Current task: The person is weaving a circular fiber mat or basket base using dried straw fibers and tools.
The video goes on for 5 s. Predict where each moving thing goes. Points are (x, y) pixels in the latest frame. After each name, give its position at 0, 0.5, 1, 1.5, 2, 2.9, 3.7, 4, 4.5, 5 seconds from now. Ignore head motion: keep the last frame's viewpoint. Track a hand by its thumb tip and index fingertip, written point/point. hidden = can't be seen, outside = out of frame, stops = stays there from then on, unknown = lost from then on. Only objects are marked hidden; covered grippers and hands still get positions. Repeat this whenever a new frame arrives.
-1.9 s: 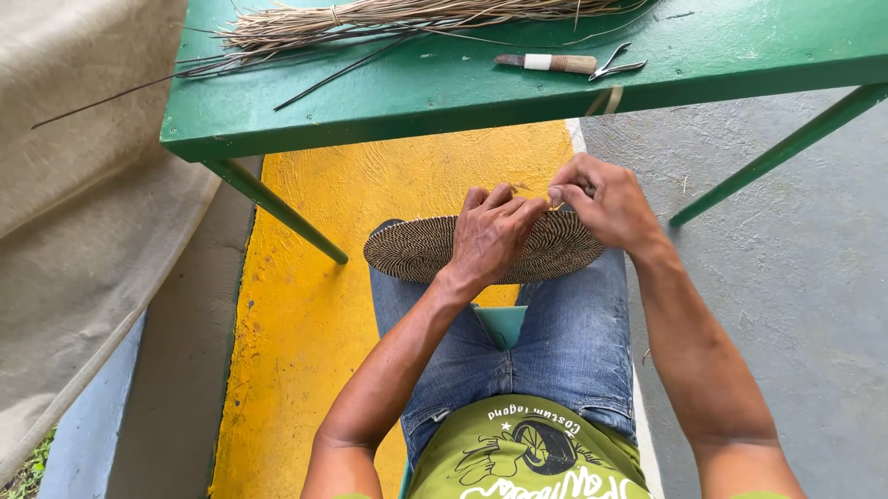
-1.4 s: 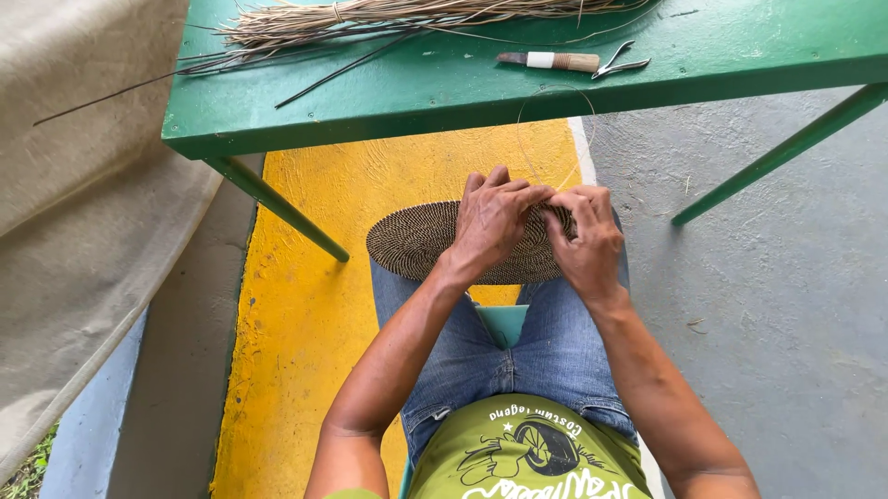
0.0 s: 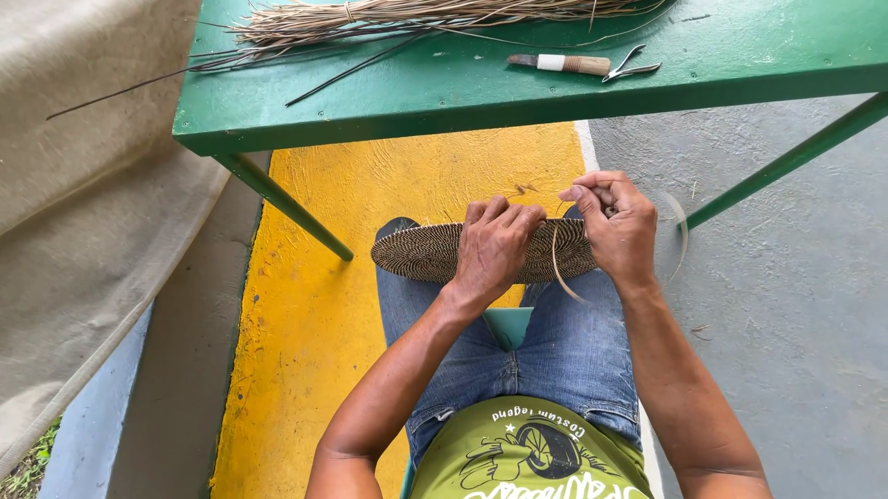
thin straw weaving strand: (652, 294) (611, 321) (580, 181) (629, 101) (557, 95) (615, 336) (646, 286) (622, 307) (606, 295) (636, 106)
left hand: (540, 227)/(540, 215) (535, 227)/(546, 211) (550, 219)/(550, 212) (546, 218)/(549, 208) (536, 209)/(554, 195) (537, 206)/(541, 200) (535, 223)/(533, 216) (536, 224)/(533, 215) (533, 221)/(536, 209) (538, 214)/(535, 214)
right hand: (575, 190)/(577, 184) (561, 211)/(558, 205) (561, 236)/(564, 218) (559, 199)/(564, 195) (566, 205)/(569, 195) (876, 269)/(854, 282) (560, 196)/(564, 189) (557, 206)/(557, 199) (550, 210)/(549, 208) (560, 212)/(564, 205)

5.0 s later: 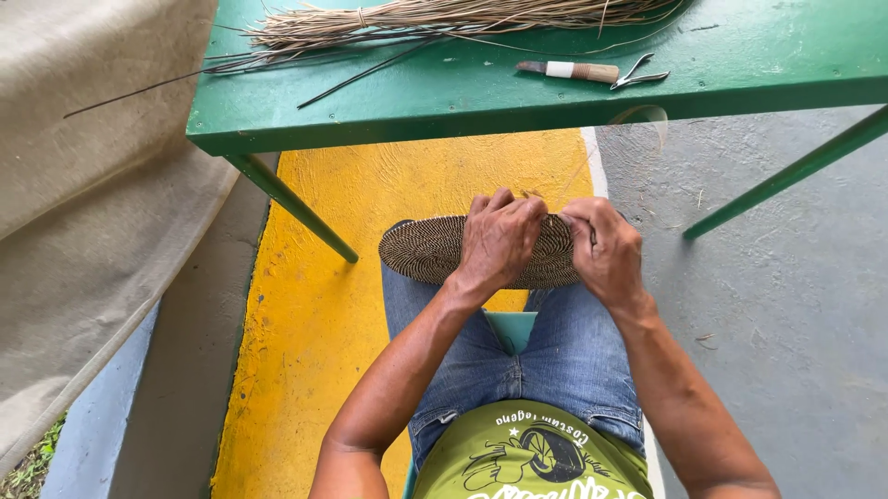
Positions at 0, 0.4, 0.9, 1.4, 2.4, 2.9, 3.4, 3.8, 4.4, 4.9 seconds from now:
thin straw weaving strand: (641, 108) (606, 93) (560, 98) (536, 131) (661, 269) (632, 329) (603, 312) (615, 122) (558, 84) (537, 132)
left hand: (543, 216)/(539, 215) (541, 217)/(555, 201) (541, 208)/(552, 196) (541, 199)/(552, 193) (537, 234)/(536, 219) (542, 241)/(540, 227) (535, 243)/(545, 225) (540, 227)/(539, 223) (533, 200)/(547, 189) (538, 196)/(549, 186)
right hand: (564, 214)/(568, 207) (553, 191)/(554, 188) (546, 212)/(555, 203) (595, 217)/(594, 214) (564, 207)/(563, 201) (559, 225)/(557, 220) (556, 225)/(552, 223) (558, 229)/(562, 221) (563, 189)/(564, 178) (587, 194)/(586, 196)

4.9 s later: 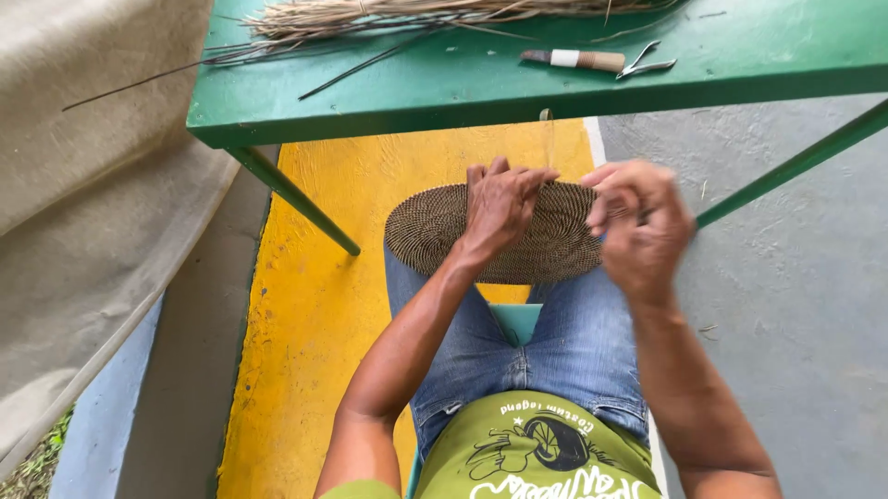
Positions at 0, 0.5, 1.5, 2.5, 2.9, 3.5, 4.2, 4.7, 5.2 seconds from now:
oval woven fiber mat: (502, 233) (504, 238) (501, 256) (499, 261) (496, 277) (500, 269) (501, 255) (508, 253) (503, 246)
thin straw weaving strand: (547, 122) (706, 271) (648, 295) (646, 239) (658, 295) (648, 267) (637, 180) (594, 102) (540, 108)
blue-handled awl: (605, 236) (837, 345) hidden hidden hidden hidden hidden hidden hidden
left hand: (545, 188)/(556, 178) (544, 191)/(554, 182) (544, 238)/(544, 217) (535, 252)/(537, 238) (523, 283)/(515, 273) (533, 261)/(511, 253) (542, 238)/(538, 232) (536, 227)/(553, 212) (536, 205)/(551, 191)
right hand: (596, 185)/(595, 187) (686, 223)/(672, 221) (567, 212)/(567, 203) (577, 238)/(578, 222) (578, 279)/(562, 266) (573, 264)/(559, 253) (558, 247)/(565, 229) (557, 193)/(558, 191) (547, 210)/(554, 201)

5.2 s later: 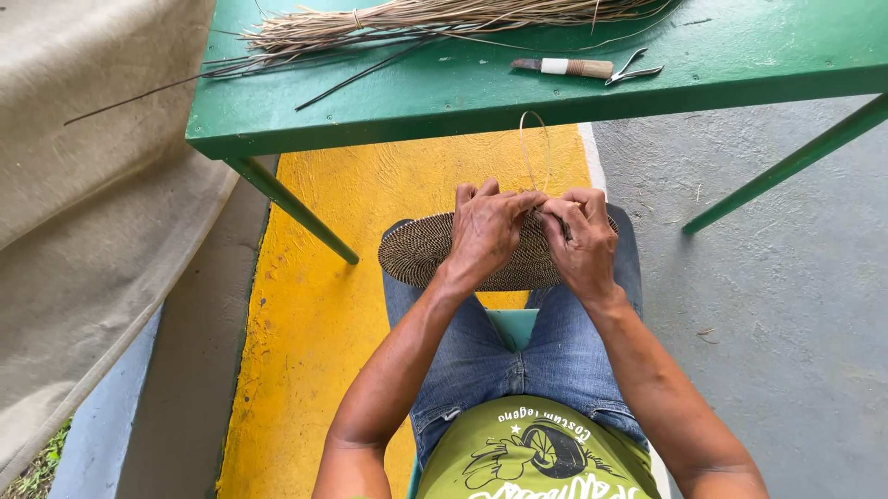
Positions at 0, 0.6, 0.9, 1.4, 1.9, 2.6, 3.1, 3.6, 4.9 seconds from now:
thin straw weaving strand: (530, 114) (540, 217) (667, 279) (552, 283) (599, 285) (589, 266) (597, 141) (554, 111) (641, 283)
left hand: (529, 209)/(543, 196) (527, 203)/(540, 190) (526, 206)/(536, 195) (521, 231)/(526, 220) (527, 237)/(526, 220) (526, 238)/(528, 229) (519, 225)/(536, 214) (519, 227)/(540, 208) (517, 207)/(532, 196)
right hand: (539, 214)/(546, 205) (597, 244)/(590, 242) (824, 362)/(826, 364) (557, 201)/(556, 190) (554, 201)/(557, 192) (548, 210)/(550, 192) (542, 232)/(547, 220) (533, 190)/(535, 186) (815, 342)/(814, 350)

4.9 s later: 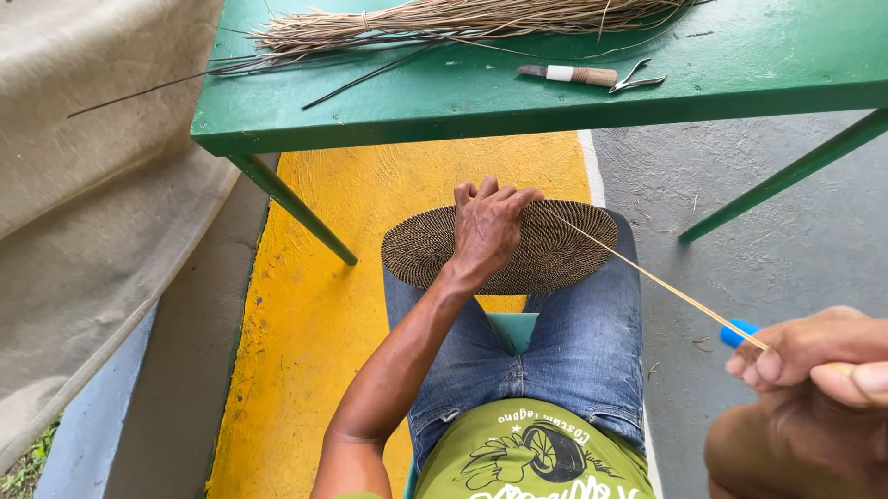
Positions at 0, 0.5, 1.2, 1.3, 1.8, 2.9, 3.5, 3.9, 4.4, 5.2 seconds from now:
thin straw weaving strand: (652, 277) (561, 298) (581, 284) (574, 282) (572, 267) (520, 160) (522, 171) (554, 214) (577, 289) (590, 276)
left hand: (525, 205)/(540, 194) (522, 231)/(529, 212) (529, 236)/(531, 214) (528, 237)/(531, 215) (526, 235)/(533, 217) (524, 211)/(538, 195) (521, 205)/(533, 189) (522, 206)/(534, 191) (518, 220)/(521, 207) (521, 243)/(520, 232)
right hand: (823, 336)/(822, 344) (566, 206)/(561, 195) (549, 218)/(550, 208) (546, 220)/(548, 208) (543, 219)/(544, 195) (537, 212)/(545, 202) (535, 227)/(551, 205) (592, 210)/(597, 210) (730, 217)/(719, 203) (551, 214)/(548, 208)

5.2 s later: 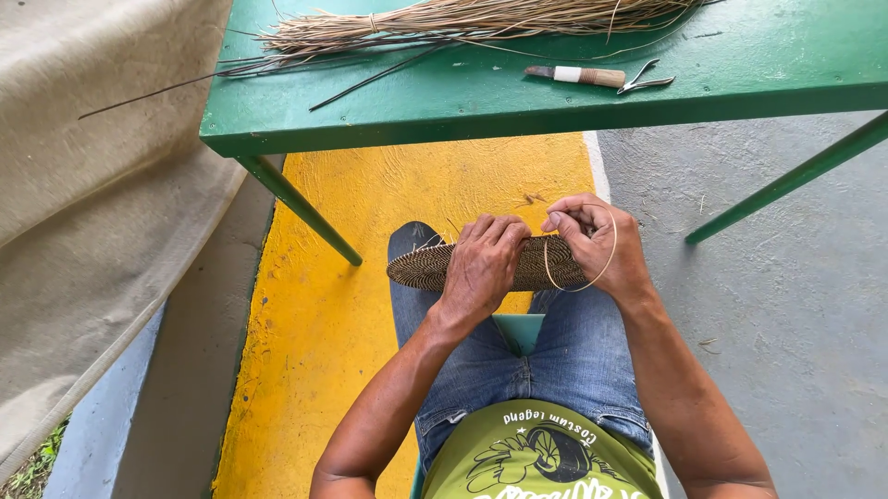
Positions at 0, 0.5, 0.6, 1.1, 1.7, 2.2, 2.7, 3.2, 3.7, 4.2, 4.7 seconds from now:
oval woven fiber mat: (504, 263) (504, 264) (503, 262) (501, 254) (504, 253) (502, 255) (503, 252) (500, 247) (499, 258) (495, 276) (496, 291)
thin straw weaving strand: (597, 279) (573, 261) (563, 273) (565, 161) (520, 170) (528, 185) (609, 266) (561, 185) (533, 138) (559, 146) (579, 154)
blue-handled awl: hidden hidden hidden hidden hidden hidden (668, 323) (727, 270) (640, 290) (636, 295) hidden
left hand: (525, 245)/(524, 235) (526, 242)/(526, 231) (527, 236)/(530, 223) (534, 226)/(531, 219) (523, 218)/(537, 203) (523, 215)/(535, 200) (524, 210)/(536, 197) (494, 197)/(506, 177) (469, 188)/(488, 167) (483, 206)/(504, 183) (498, 208)/(515, 180)
right hand: (556, 216)/(553, 210) (545, 222)/(544, 205) (543, 226)/(542, 206) (544, 214)/(551, 208) (545, 209)/(549, 197) (573, 218)/(570, 218) (718, 313)/(717, 312) (766, 201)/(748, 195) (605, 248)/(592, 236) (601, 256)/(586, 245) (583, 260)/(572, 259)

